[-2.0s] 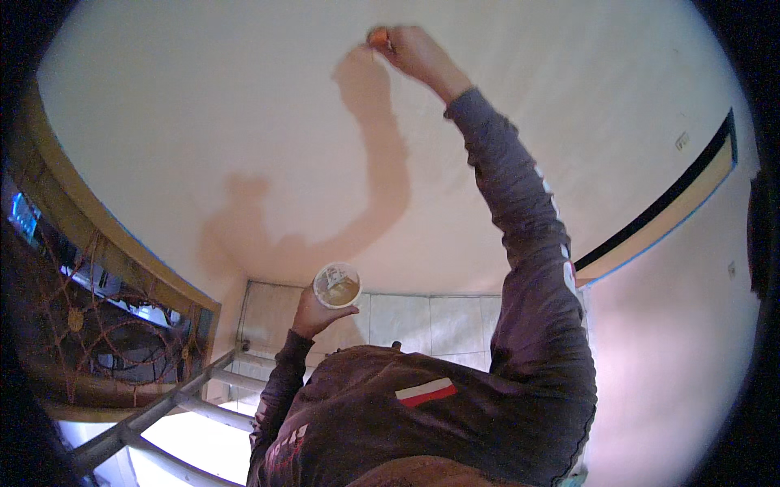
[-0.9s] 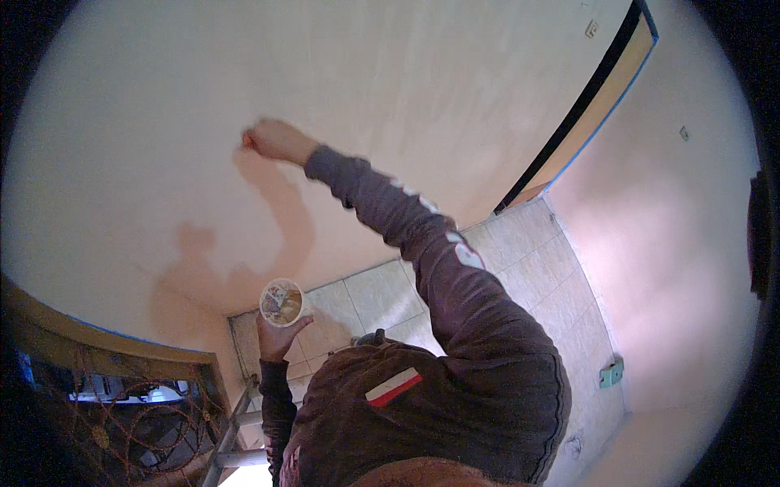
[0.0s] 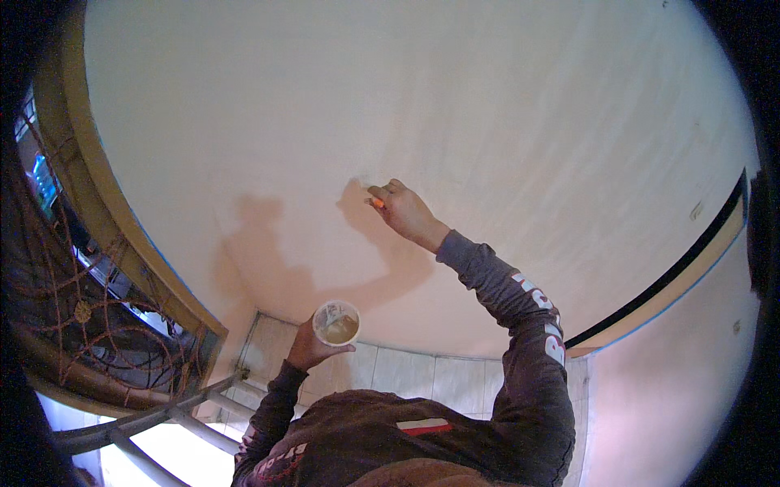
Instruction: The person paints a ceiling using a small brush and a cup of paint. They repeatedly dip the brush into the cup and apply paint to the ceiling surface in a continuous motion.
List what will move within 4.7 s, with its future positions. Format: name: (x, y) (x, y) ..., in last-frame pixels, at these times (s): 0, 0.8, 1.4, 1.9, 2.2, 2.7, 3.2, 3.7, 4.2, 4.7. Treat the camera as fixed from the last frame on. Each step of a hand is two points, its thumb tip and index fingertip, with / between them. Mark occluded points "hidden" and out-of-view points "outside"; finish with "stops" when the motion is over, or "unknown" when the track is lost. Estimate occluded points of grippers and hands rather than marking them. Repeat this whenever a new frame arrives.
paintbrush with orange-tipped handle: (372, 192) (370, 188) (368, 185) (368, 166) (369, 156) (362, 160) (404, 39) (367, 243) (388, 86) (373, 232)
left hand: (354, 350)/(336, 313) (356, 344)/(339, 306) (348, 348)/(328, 311) (344, 350)/(326, 314) stops
right hand: (372, 198)/(371, 183) outside (370, 191)/(367, 185) unknown

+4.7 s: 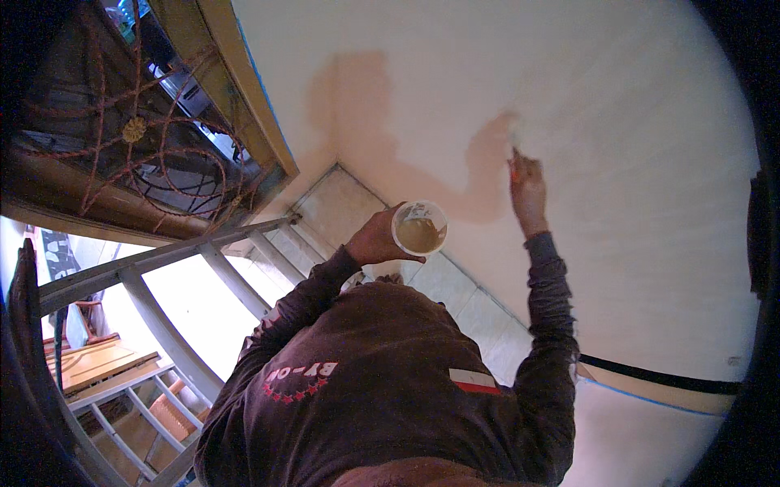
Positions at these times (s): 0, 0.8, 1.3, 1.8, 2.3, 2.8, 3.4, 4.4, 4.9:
clear plastic paint cup: (419, 229) (416, 231) (415, 220) (412, 215) (410, 218) (411, 232) (372, 207) (353, 186) (328, 112)
paintbrush with orange-tipped handle: (514, 150) (510, 138) (506, 131) (444, 237) (487, 238) (498, 205) (505, 171) (490, 164) (492, 40)
left hand: (423, 262)/(420, 209) (423, 262)/(420, 222) (424, 252)/(420, 210) (416, 246)/(414, 207) (413, 247)/(410, 206) (424, 258)/(408, 215) (393, 234)/(357, 195) (377, 210)/(346, 173) (346, 138)/(325, 100)
right hand: (513, 164)/(516, 149) (652, 30)/(656, 27) (502, 146)/(506, 129) (461, 234)/(451, 235) (502, 238)/(491, 248) (523, 199)/(512, 201) (525, 162)/(515, 165) (507, 153)/(498, 158) (508, 26)/(502, 34)

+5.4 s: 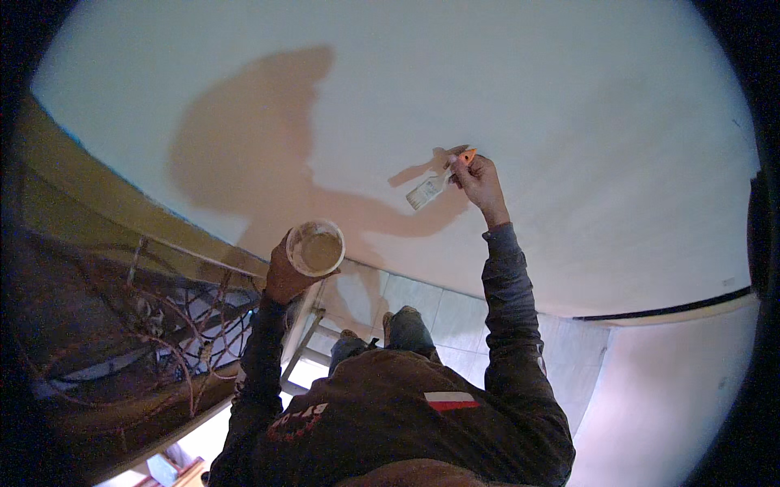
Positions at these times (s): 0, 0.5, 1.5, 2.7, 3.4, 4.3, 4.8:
clear plastic paint cup: (316, 248) (297, 261) (316, 259) (339, 132) (459, 67) (509, 46) (510, 44)
paintbrush with orange-tipped handle: (440, 181) (441, 189) (453, 199) (404, 195) (410, 192) hidden (557, 1)
left hand: (338, 272)/(313, 231) (316, 286)/(297, 242) (328, 273)/(311, 240) (357, 179)/(358, 124) (476, 111)/(478, 57) (514, 82)/(519, 24) (518, 84)/(528, 18)
right hand: (452, 158)/(449, 167) (457, 167)/(455, 178) (476, 174)/(469, 179) (402, 165)/(409, 177) (413, 168)/(424, 173) unknown

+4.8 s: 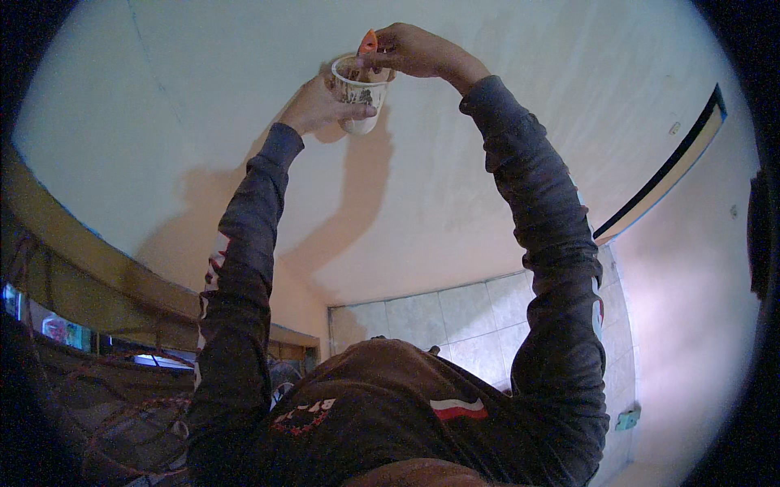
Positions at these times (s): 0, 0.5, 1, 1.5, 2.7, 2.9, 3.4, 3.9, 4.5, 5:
clear plastic paint cup: (360, 93) (361, 94) (362, 96) (359, 97) (352, 96) (344, 105) (349, 99) stops
paintbrush with orange-tipped handle: (367, 58) (386, 44) (416, 28) (419, 58) (467, 51) (490, 26) outside outside outside (516, 62)
left hand: (371, 113)/(365, 69) (370, 112)/(363, 73) (372, 114)/(365, 79) (371, 108)/(361, 79) (361, 105)/(355, 83) (350, 114)/(347, 92) (359, 110)/(352, 84) (365, 111)/(355, 84) stops
right hand: (357, 60)/(367, 59) (389, 12)/(396, 29) outside/(436, 20) (450, 42)/(437, 49) (503, 45)/(486, 52) (528, 23)/(509, 26) outside unknown

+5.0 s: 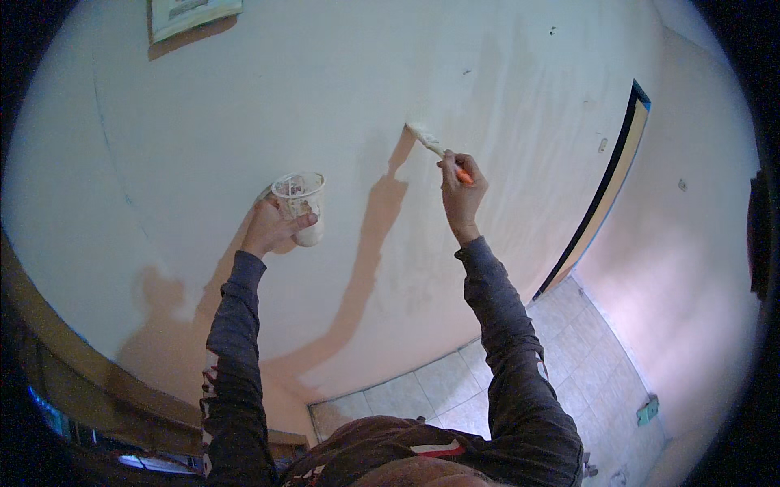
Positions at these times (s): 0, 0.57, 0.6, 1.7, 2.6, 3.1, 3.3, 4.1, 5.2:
paintbrush with orange-tipped handle: (438, 150) hidden hidden (409, 186) (399, 104) (392, 56) (393, 128) outside (379, 199)
right hand: (445, 155)/(447, 156) outside outside (409, 203)/(412, 187) outside (390, 75)/(393, 58) (397, 146)/(397, 130) outside (386, 224)/(380, 206)

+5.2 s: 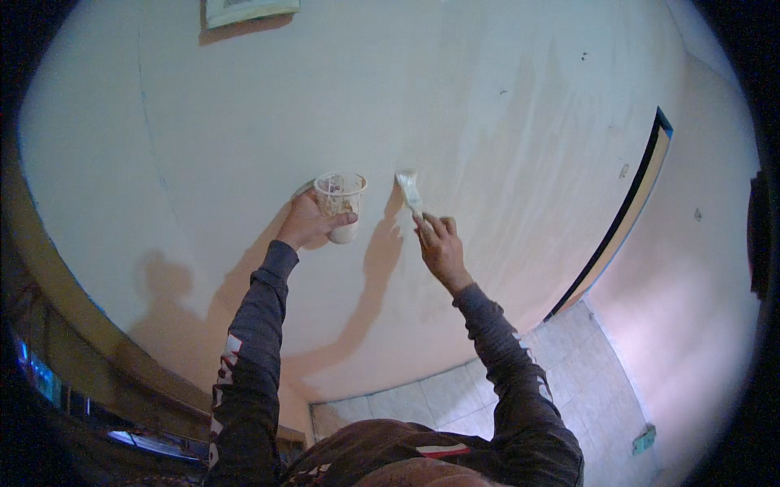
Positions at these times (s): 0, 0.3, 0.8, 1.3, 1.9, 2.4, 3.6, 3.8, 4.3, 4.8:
paintbrush with orange-tipped handle: (414, 206) (437, 154) (425, 129) (413, 104) (435, 70) hidden (385, 151) (365, 155) (339, 165) (362, 156)
right hand: (419, 231)/(415, 213) (440, 177)/(441, 154) outside (416, 137)/(415, 109) (442, 92)/(440, 74) outside (400, 135)/(393, 141) (367, 139)/(372, 144) (336, 164)/(348, 166) (377, 130)/(380, 146)

